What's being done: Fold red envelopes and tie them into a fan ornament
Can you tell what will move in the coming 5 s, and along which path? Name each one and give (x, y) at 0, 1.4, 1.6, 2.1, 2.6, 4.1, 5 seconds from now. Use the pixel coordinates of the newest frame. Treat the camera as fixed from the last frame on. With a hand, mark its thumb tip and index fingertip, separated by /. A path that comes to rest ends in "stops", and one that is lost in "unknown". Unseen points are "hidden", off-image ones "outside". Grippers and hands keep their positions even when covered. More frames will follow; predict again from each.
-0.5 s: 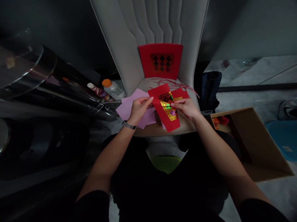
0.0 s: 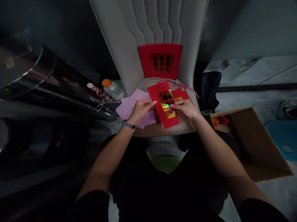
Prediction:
red envelope with gold foil pattern: (164, 105) (151, 92) (159, 106) (169, 101) (169, 100) (178, 99) (183, 97)
red envelope with gold foil pattern: (161, 62) (161, 62) (161, 62) (161, 62) (161, 62) (161, 62) (157, 100)
left hand: (158, 102)/(157, 103) (147, 92)/(144, 93) (157, 99)/(157, 96) (177, 120)/(172, 105) (174, 122)/(167, 106) (150, 112)/(148, 104) (140, 93)/(144, 92)
right hand: (170, 106)/(171, 106) (181, 101)/(180, 95) (185, 98)/(183, 93) (182, 101)/(186, 94) (178, 113)/(184, 101) (174, 109)/(175, 102) (164, 100)/(168, 94)

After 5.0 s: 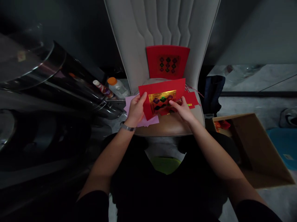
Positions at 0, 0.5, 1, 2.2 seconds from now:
red envelope with gold foil pattern: (162, 100) (162, 106) (157, 105) (157, 105)
small drink bottle with white cap: (103, 89) (103, 89) (101, 89) (141, 132)
left hand: (146, 93)/(150, 92) (138, 93)/(131, 86) (112, 94)/(104, 92) (152, 130)/(149, 124)
right hand: (169, 100)/(173, 95) (174, 104)/(180, 102) (130, 107)/(132, 106) (130, 136)/(138, 125)

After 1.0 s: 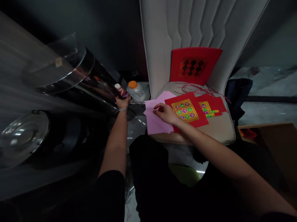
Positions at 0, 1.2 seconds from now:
small drink bottle with white cap: (123, 93) (180, 144)
left hand: (132, 97)/(125, 95) (185, 139)/(183, 133)
right hand: (153, 111)/(154, 110) (170, 148)/(176, 135)

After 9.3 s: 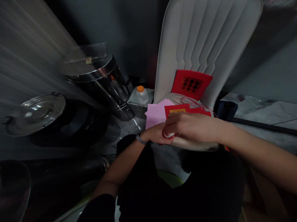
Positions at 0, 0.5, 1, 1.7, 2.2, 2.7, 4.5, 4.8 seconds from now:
small drink bottle with white cap: (168, 134) (165, 127) (164, 153) (166, 134) (156, 121) (143, 115) (134, 95) (136, 93)
left hand: (171, 141)/(169, 140) (169, 133)/(168, 132) (168, 153)/(163, 149) (170, 140)/(170, 136) (162, 127)/(162, 124) (150, 115)/(149, 113) (136, 93)/(131, 89) (149, 105)/(147, 101)
right hand: (171, 135)/(173, 139) (165, 128)/(167, 130) (164, 151)/(167, 151) (171, 135)/(168, 129) (152, 121)/(160, 116) (136, 114)/(144, 107) (186, 111)/(185, 110) (192, 117)/(194, 114)

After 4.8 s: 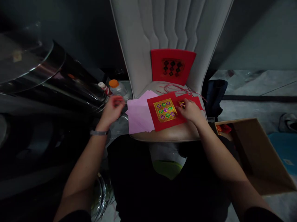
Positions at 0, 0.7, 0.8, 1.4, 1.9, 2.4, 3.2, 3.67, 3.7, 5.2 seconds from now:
red envelope with gold foil pattern: (166, 111) (164, 111) (169, 105) (168, 116) (171, 120) (171, 124) (178, 121) (174, 128) (174, 128) (179, 130)
left hand: (125, 104)/(122, 99) (158, 113)/(156, 109) (155, 106)/(154, 104) (152, 104)/(151, 101) (167, 120)/(165, 110) (176, 127)/(172, 123) (172, 114)/(172, 111) (172, 112)/(169, 110) (172, 113)/(170, 111) (173, 115)/(172, 114)
right hand: (178, 108)/(180, 104) (175, 108)/(179, 100) (181, 103)/(181, 97) (173, 130)/(169, 130) (184, 125)/(181, 124) (181, 126)/(178, 123) (178, 117)/(179, 112) (173, 124)/(173, 115) (174, 122)/(174, 114) (175, 118)/(175, 115)

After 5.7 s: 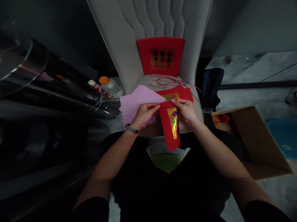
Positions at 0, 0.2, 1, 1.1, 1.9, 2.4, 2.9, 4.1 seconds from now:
red envelope with gold foil pattern: (170, 125) (171, 124) (167, 121) (167, 121) (167, 116) (166, 114) (167, 109) (176, 98)
left hand: (163, 106)/(162, 106) (163, 106)/(163, 106) (159, 103)/(159, 103) (159, 103)/(158, 103) (159, 105)/(159, 104) (157, 102)/(157, 102) (162, 107)/(162, 109) (165, 114)/(166, 104)
right hand: (171, 101)/(171, 102) (173, 99)/(173, 101) (170, 104)/(170, 104) (170, 105)/(170, 104) (170, 105)/(170, 105) (170, 107)/(171, 107) (171, 106)/(172, 106) (178, 103)/(180, 103)

